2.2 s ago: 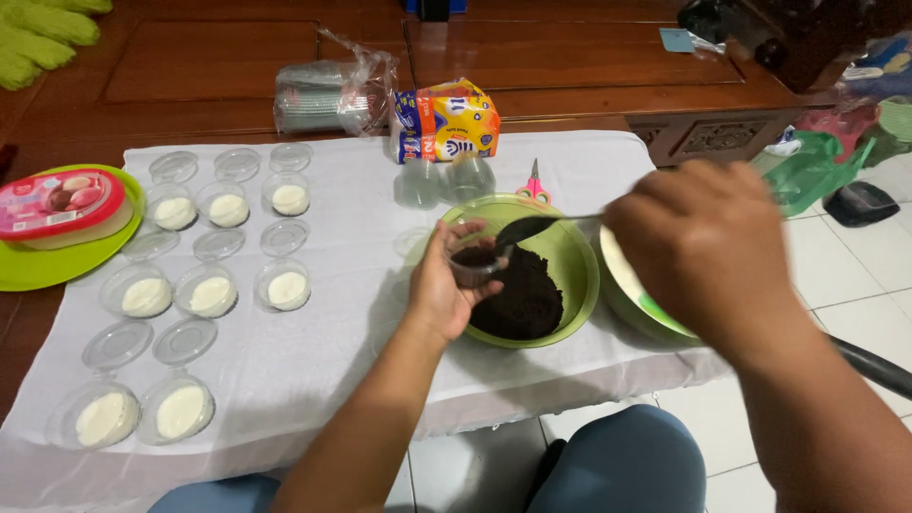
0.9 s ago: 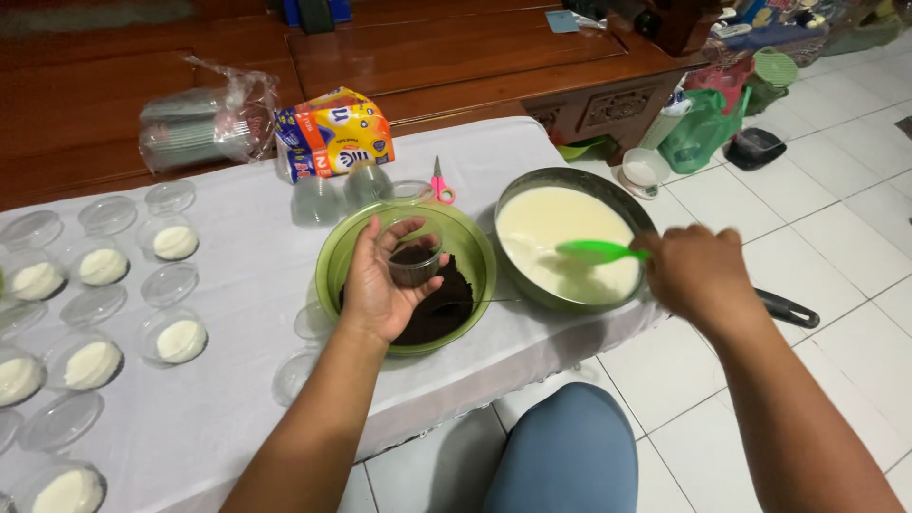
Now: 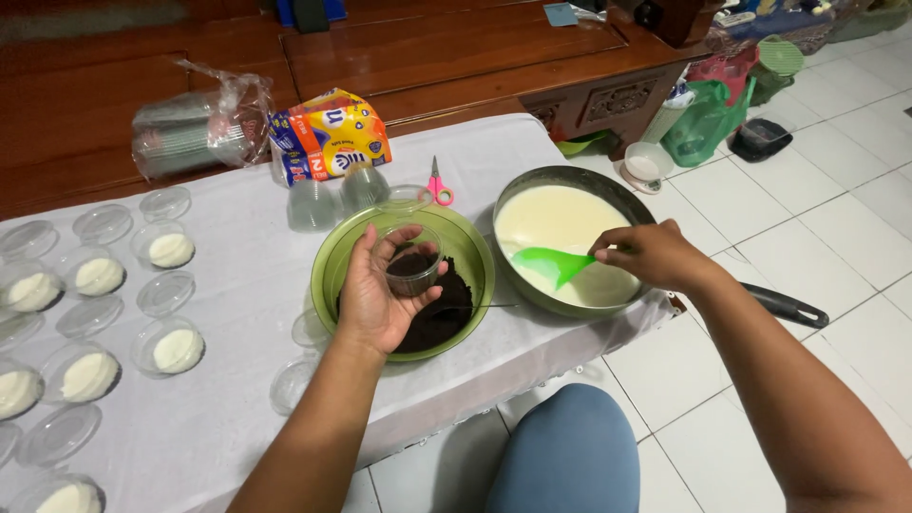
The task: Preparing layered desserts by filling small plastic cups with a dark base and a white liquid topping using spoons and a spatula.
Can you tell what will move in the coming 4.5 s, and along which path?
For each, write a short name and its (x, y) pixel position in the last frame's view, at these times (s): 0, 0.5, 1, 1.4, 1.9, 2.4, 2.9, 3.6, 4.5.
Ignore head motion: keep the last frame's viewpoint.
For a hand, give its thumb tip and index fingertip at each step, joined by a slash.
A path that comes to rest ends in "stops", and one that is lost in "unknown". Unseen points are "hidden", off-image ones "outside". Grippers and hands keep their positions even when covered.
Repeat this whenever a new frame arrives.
small clear plastic cup with hinged lid: (410, 266) (413, 265) (457, 238) (530, 212) (520, 215) (513, 218) (509, 227) (504, 223) (504, 236)
green plastic spatula: (577, 264) (565, 247) (608, 213) (633, 161) (603, 171) (595, 175) (588, 181) (588, 194) (577, 206)
left hand: (367, 226)/(415, 231) (369, 225)/(418, 231) (424, 193)/(461, 206) (501, 168)/(543, 182) (495, 176)/(529, 182) (491, 185)/(525, 189) (485, 194)/(517, 196) (480, 186)/(510, 192) (475, 202)/(513, 204)
right hand: (597, 260)/(595, 257) (586, 244)/(583, 252) (639, 218)/(628, 222) (683, 171)/(674, 169) (648, 187)/(655, 186) (646, 191)/(649, 188) (641, 206)/(643, 206) (637, 214)/(643, 207) (624, 227)/(624, 219)

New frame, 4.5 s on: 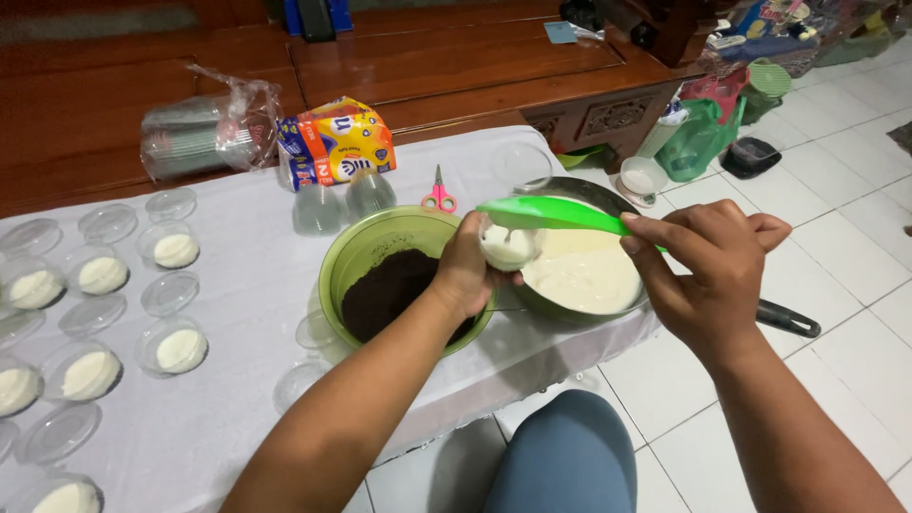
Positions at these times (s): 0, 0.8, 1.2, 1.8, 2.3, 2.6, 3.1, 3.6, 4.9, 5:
small clear plastic cup with hinged lid: (510, 244) (514, 249) (517, 250) (519, 253) (519, 254) (519, 254) (500, 240) (470, 234) (290, 339) (255, 362)
green plastic spatula: (584, 215) (587, 214) (582, 219) (591, 224) (596, 228) (595, 232) (651, 205) (605, 296) (597, 315) (597, 315)
left hand: (483, 210)/(519, 213) (495, 216)/(526, 222) (495, 219)/(533, 225) (497, 217)/(535, 223) (498, 218)/(534, 227) (500, 221)/(529, 228) (478, 209)/(515, 211) (443, 204)/(486, 205) (240, 293)/(318, 294) (204, 319)/(288, 316)
right hand: (630, 237)/(630, 228) (625, 241)/(630, 231) (619, 247)/(622, 235) (632, 250)/(642, 241) (630, 256)/(635, 242) (633, 260)/(637, 245) (680, 252)/(684, 236) (634, 303)/(640, 312) (319, 366)/(309, 350) (286, 391)/(273, 376)

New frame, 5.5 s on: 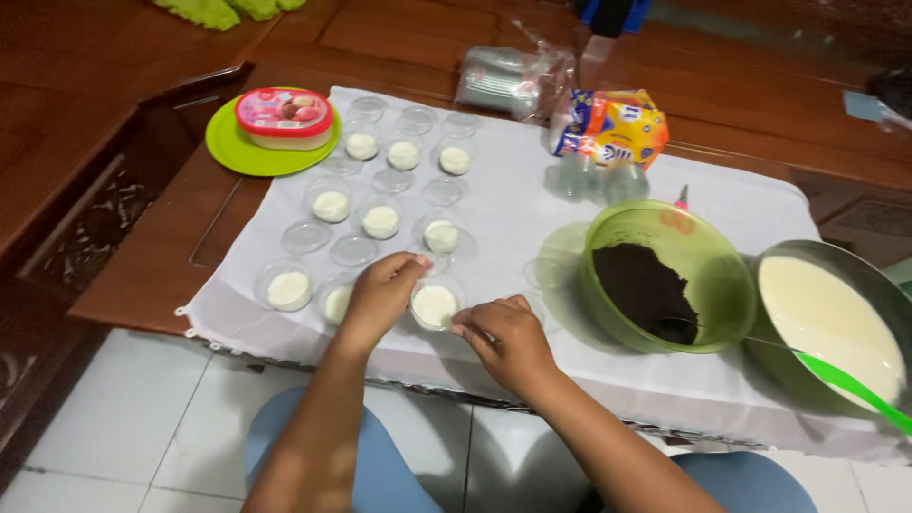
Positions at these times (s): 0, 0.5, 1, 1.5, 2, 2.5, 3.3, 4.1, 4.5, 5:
small clear plastic cup with hinged lid: (436, 304) (413, 326) (411, 327) (414, 321) stops
small clear plastic cup with hinged lid: (533, 309) (533, 309) (533, 309) (533, 309) (529, 304) (528, 302) (529, 295) (559, 272) (584, 252) (574, 258)
metal spoon: (741, 336) (741, 336) (741, 336) (741, 336) (741, 336) (695, 335) (672, 319) (697, 294) (670, 296) (667, 299)
left hand: (422, 262)/(431, 268) (391, 297)/(391, 297) (392, 303)/(394, 304) (396, 300)/(399, 301) (498, 275)/(502, 273) (528, 270)/(541, 276) (525, 260)/(542, 269) (549, 238)/(574, 247) (577, 218)/(595, 225) (570, 224)/(588, 232)
right hand: (456, 328)/(459, 323) (429, 348)/(433, 341) (426, 349)/(430, 343) (519, 332)/(525, 311) (542, 333)/(544, 328) (712, 342)/(736, 341) (686, 318)/(687, 319) (739, 306)/(739, 302) (704, 304)/(702, 301) (700, 311)/(699, 306)

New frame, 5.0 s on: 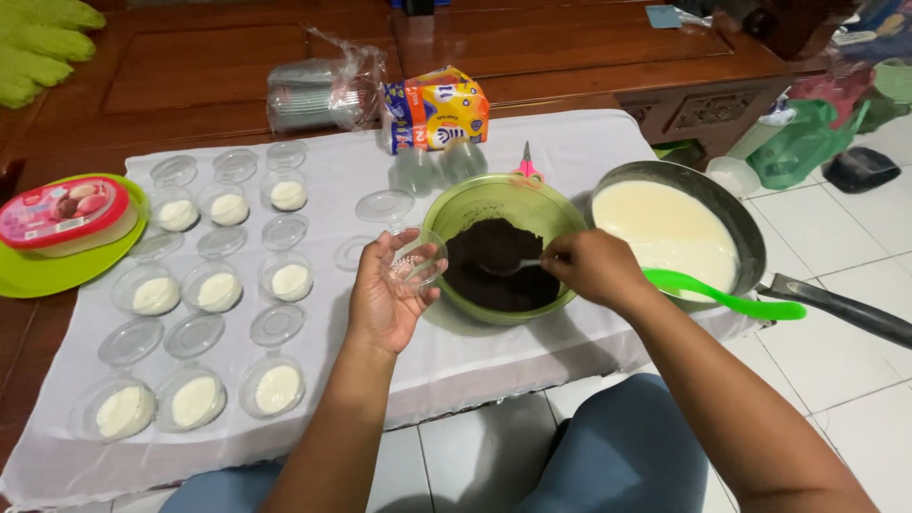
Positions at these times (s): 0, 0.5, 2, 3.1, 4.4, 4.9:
small clear plastic cup with hinged lid: (416, 262) (464, 238) (511, 250) (510, 262) (443, 229) (475, 215)
metal spoon: (524, 264) (572, 228) (542, 244) (536, 243) (577, 212) (551, 285)
left hand: (382, 238)/(413, 236) (435, 209)/(455, 208) (479, 216)/(514, 219) (504, 219)/(530, 243) (402, 211)/(436, 200) (437, 177)/(483, 188)
right hand: (546, 269)/(547, 263) (603, 232)/(604, 228) (575, 241)/(587, 246) (566, 231)/(573, 227) (616, 219)/(628, 215) (589, 284)/(583, 277)

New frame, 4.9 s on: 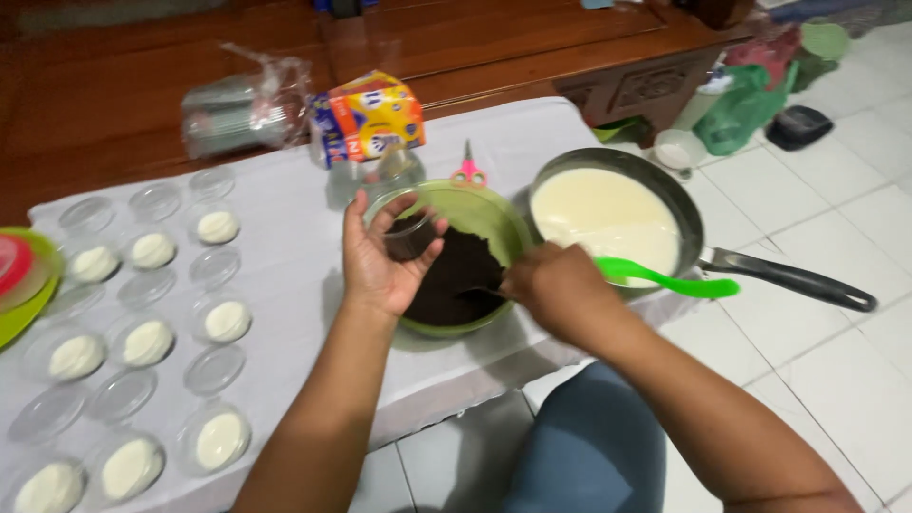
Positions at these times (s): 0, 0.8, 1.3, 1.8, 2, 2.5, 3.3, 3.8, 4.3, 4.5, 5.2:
small clear plastic cup with hinged lid: (405, 228) (448, 225) (450, 225) (449, 225) (448, 226) (449, 227) (449, 230) (454, 232) (472, 221) (516, 205) (565, 196)
metal spoon: (492, 291) (524, 292) stops
green plastic spatula: (660, 278) (607, 213) (608, 240) (593, 223) (601, 210) (593, 224) (616, 212) (592, 225) (622, 202) (671, 173) (664, 147)
left hand: (357, 194)/(410, 199) (415, 184)/(459, 198) (417, 184)/(462, 199) (416, 182)/(460, 199) (414, 183)/(459, 200) (417, 184)/(461, 201) (417, 187)/(462, 204) (421, 188)/(465, 205) (446, 173)/(483, 195) (493, 154)/(527, 180) (551, 169)/(580, 166)
right hand: (530, 285)/(524, 278) (633, 216)/(630, 212) (633, 233)/(628, 237) (611, 225)/(608, 228) (620, 211)/(615, 217) (620, 223)/(615, 232) (641, 210)/(637, 216) (614, 222)/(611, 227) (640, 207)/(632, 215) (696, 183)/(686, 187) (706, 159)/(706, 157)

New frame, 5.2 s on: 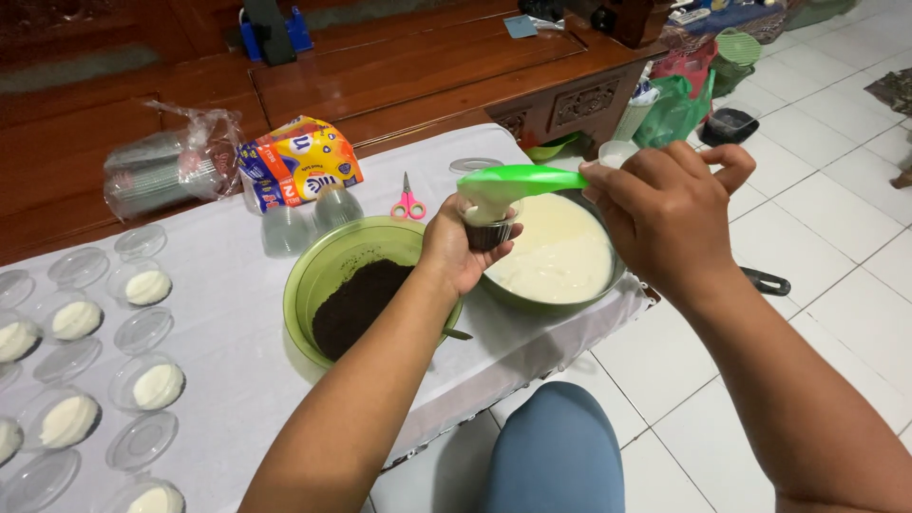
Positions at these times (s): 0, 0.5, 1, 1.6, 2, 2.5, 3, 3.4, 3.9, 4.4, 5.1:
small clear plastic cup with hinged lid: (487, 225) (471, 228) (469, 231) (464, 231) (463, 236) (460, 237) (455, 245) (451, 241) (454, 243) (458, 245) (463, 243)
green plastic spatula: (544, 180) (533, 184) (527, 188) (521, 200) (517, 203) (515, 204) (513, 200) (515, 196) (512, 202) (514, 203) (523, 201)
left hand: (470, 201)/(498, 196) (449, 199)/(482, 198) (449, 202)/(480, 203) (436, 201)/(468, 198) (434, 207)/(463, 200) (434, 207)/(463, 206) (433, 209)/(470, 214) (425, 209)/(456, 212) (424, 217)/(463, 221) (431, 217)/(464, 223) (438, 215)/(469, 220)
right hand: (593, 185)/(592, 184) (584, 193)/(580, 189) (569, 202)/(570, 194) (567, 213)/(563, 202) (560, 216)/(557, 201) (559, 216)/(557, 205) (561, 217)/(560, 201) (557, 218)/(557, 201) (547, 222)/(548, 210) (553, 226)/(552, 212) (567, 224)/(567, 209)

